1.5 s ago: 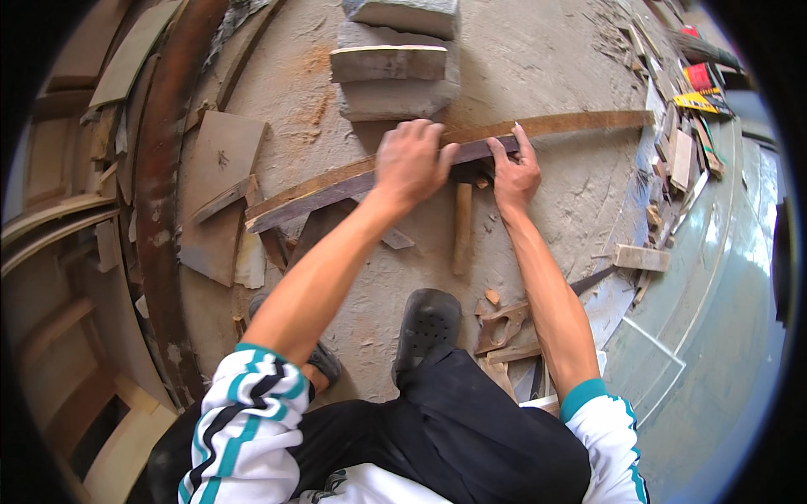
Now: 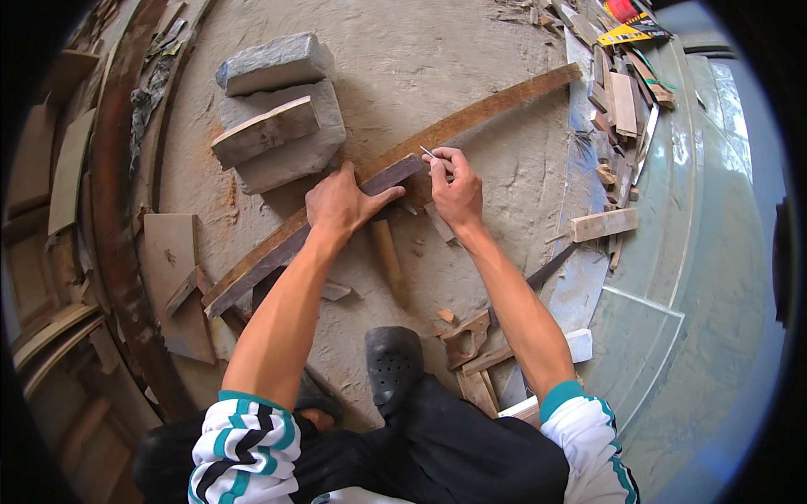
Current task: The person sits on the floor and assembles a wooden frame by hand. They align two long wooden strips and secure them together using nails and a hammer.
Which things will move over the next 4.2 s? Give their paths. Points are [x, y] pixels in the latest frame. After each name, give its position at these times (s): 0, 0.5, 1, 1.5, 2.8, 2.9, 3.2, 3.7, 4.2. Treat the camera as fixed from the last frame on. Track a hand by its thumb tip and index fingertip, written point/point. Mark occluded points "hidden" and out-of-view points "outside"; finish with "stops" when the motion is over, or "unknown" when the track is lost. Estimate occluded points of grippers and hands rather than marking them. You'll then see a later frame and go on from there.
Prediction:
small metal nail: [427, 152] [416, 152] [417, 158] [415, 157] [417, 162] [418, 162] [415, 159] [429, 173] [417, 158]
right hand: [437, 158]/[434, 155] [427, 156]/[425, 150] [427, 164]/[426, 162] [424, 161]/[424, 159] [429, 165]/[427, 164] [429, 165]/[427, 164] [424, 165]/[425, 167] [439, 179]/[437, 175] [429, 161]/[425, 164]

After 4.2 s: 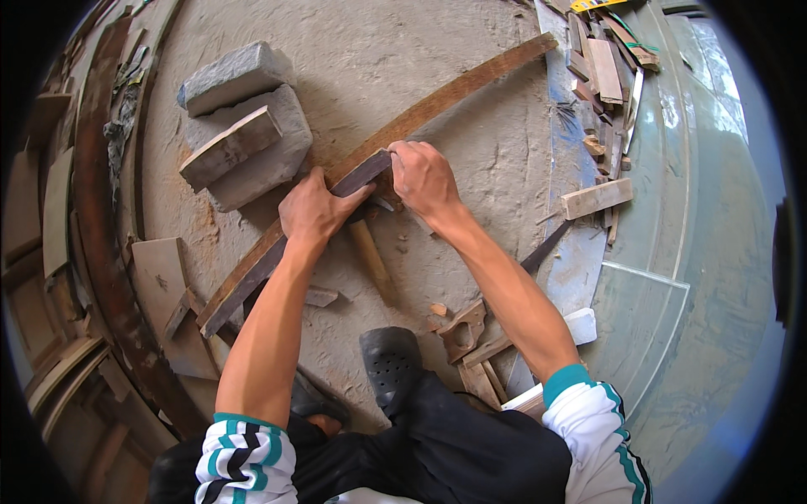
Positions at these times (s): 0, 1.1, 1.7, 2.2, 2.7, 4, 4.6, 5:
short dark purplish wooden strip: [285, 239] [264, 248] [403, 196] [402, 191] [398, 190] [397, 189] [398, 193] [398, 201]
small metal nail: [387, 151] hidden [422, 178] [418, 176] [415, 173] [414, 173] [407, 147] [376, 140]
left hand: [372, 190]/[325, 193] [312, 116]/[275, 125] [358, 124]/[321, 133] [367, 141]/[341, 152] [365, 148]/[342, 165] stops
right hand: [399, 153]/[397, 156] [371, 224]/[370, 218] [410, 221]/[417, 185] [416, 218]/[420, 185] [405, 210]/[413, 183] [404, 210]/[412, 182] [411, 168]/[409, 156] [390, 144]/[388, 143]

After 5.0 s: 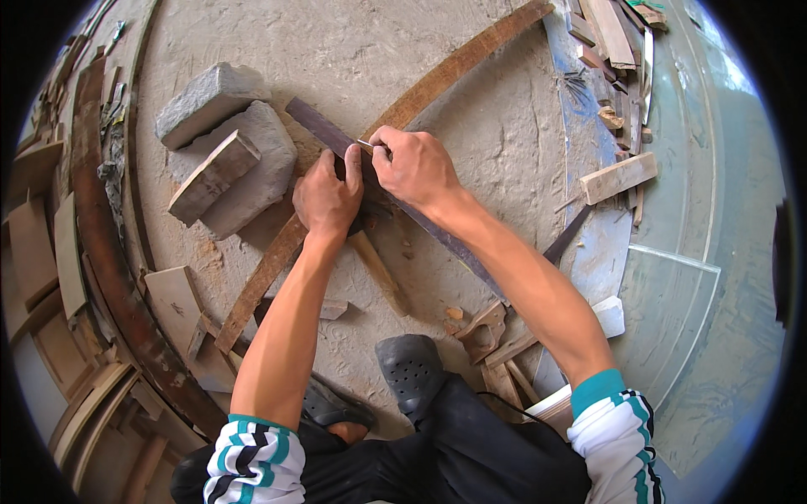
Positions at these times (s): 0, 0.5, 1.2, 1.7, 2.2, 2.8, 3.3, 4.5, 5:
short dark purplish wooden strip: [400, 204] [409, 210] [397, 198] [382, 196] [391, 209] [390, 195] [391, 194] [399, 205] [405, 200]
small metal nail: [364, 144] [378, 153] [397, 165] [377, 154] [366, 143] [399, 159] [398, 157] [362, 143] hidden
left hand: [356, 148]/[335, 173] [357, 147]/[338, 168] [346, 147]/[328, 161] [341, 148]/[327, 162] [348, 145]/[330, 156] stops
right hand: [380, 146]/[379, 143] [377, 150]/[382, 157] [408, 175]/[405, 165] [391, 161]/[391, 155] [377, 148]/[378, 145] [388, 209]/[392, 171] [392, 206]/[393, 169] [373, 144]/[378, 146] [424, 184]/[423, 187]

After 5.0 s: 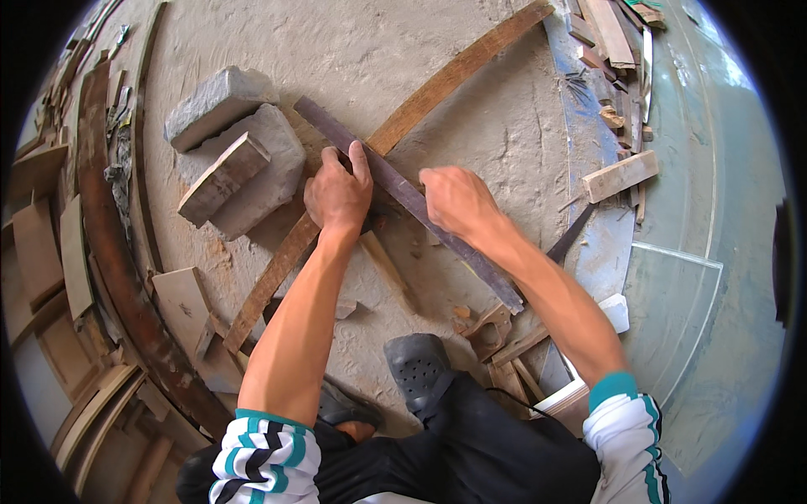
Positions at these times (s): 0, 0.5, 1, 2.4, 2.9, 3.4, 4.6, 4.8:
short dark purplish wooden strip: [411, 200] [413, 191] [487, 149] [367, 220] [352, 237] [351, 234] [331, 248] [354, 225]
long brown wooden strip: [378, 144] [344, 178] [312, 214] [253, 298] [268, 276] [273, 272] [251, 286] [249, 283]
small metal nail: hidden hidden hidden [372, 193] [364, 189] hidden [381, 160] [348, 185]
left hand: [358, 145]/[337, 157] [371, 154]/[345, 146] [334, 211]/[306, 191] [269, 309]/[236, 283] [261, 301]/[246, 280] [270, 311]/[246, 282] [257, 335]/[222, 295] [253, 399]/[228, 365]
right hand: [430, 184]/[429, 187] [410, 207]/[422, 183] [479, 167]/[492, 154] [403, 223]/[380, 200] [395, 224]/[374, 196] [459, 183]/[462, 147] [405, 191]/[394, 166] [381, 219]/[364, 195]

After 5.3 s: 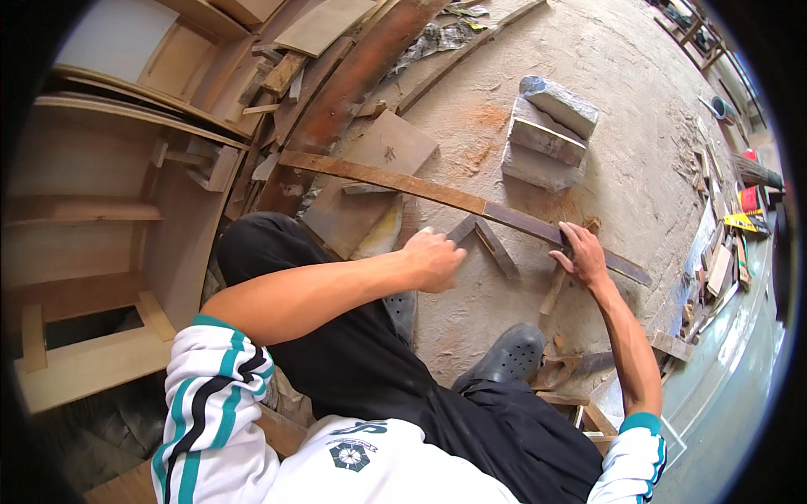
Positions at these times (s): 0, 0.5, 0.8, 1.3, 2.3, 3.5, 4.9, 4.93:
short dark purplish wooden strip: [570, 241] [569, 239] [571, 240] [568, 240] [567, 239] [574, 241] [588, 253] [587, 254]
long brown wooden strip: [454, 198] [454, 198] [454, 198] [454, 198] [454, 198] [486, 210] [496, 222] [496, 224]
left hand: [450, 293]/[450, 263] [434, 307]/[436, 275] [429, 310]/[429, 279] [430, 312]/[427, 284] [428, 313]/[430, 281] [527, 236]/[535, 205] [569, 237]/[559, 235] [569, 237]/[559, 235]
right hand: [554, 253]/[563, 222] [565, 248]/[566, 225] [565, 248]/[566, 227] [563, 247]/[563, 226] [562, 248]/[563, 226] [594, 262]/[599, 243] stops

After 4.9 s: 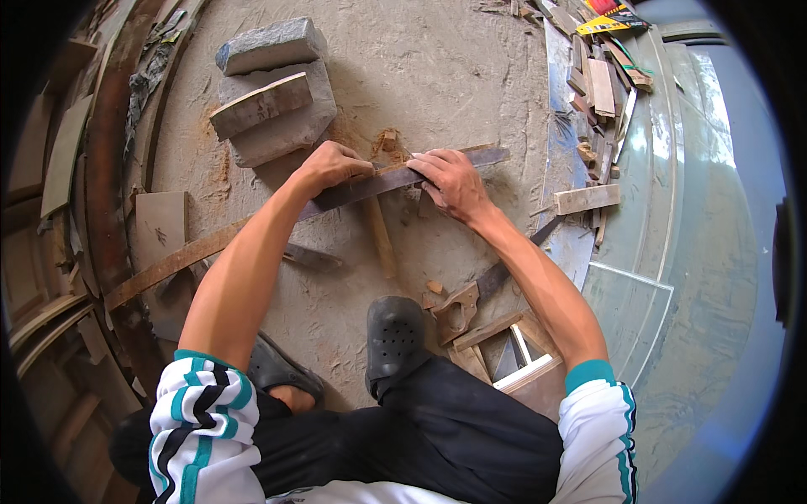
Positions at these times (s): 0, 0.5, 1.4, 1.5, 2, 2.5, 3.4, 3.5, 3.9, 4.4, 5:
short dark purplish wooden strip: [401, 176] [484, 164] [478, 158] [477, 157] [477, 159] [477, 158] [473, 161] [474, 161] [476, 160] [477, 158] [474, 164]
small metal nail: [410, 155] hidden hidden hidden hidden [521, 134] [521, 135] [522, 133] [523, 135] stops
right hand: [423, 180]/[411, 162] [534, 167]/[530, 148] [530, 158]/[522, 139] [531, 158]/[523, 139] [531, 157]/[522, 138] [531, 158]/[523, 139] [529, 158]/[521, 141] [530, 158]/[522, 141] [532, 159]/[524, 142] [533, 156]/[523, 140] [531, 162]/[522, 146]

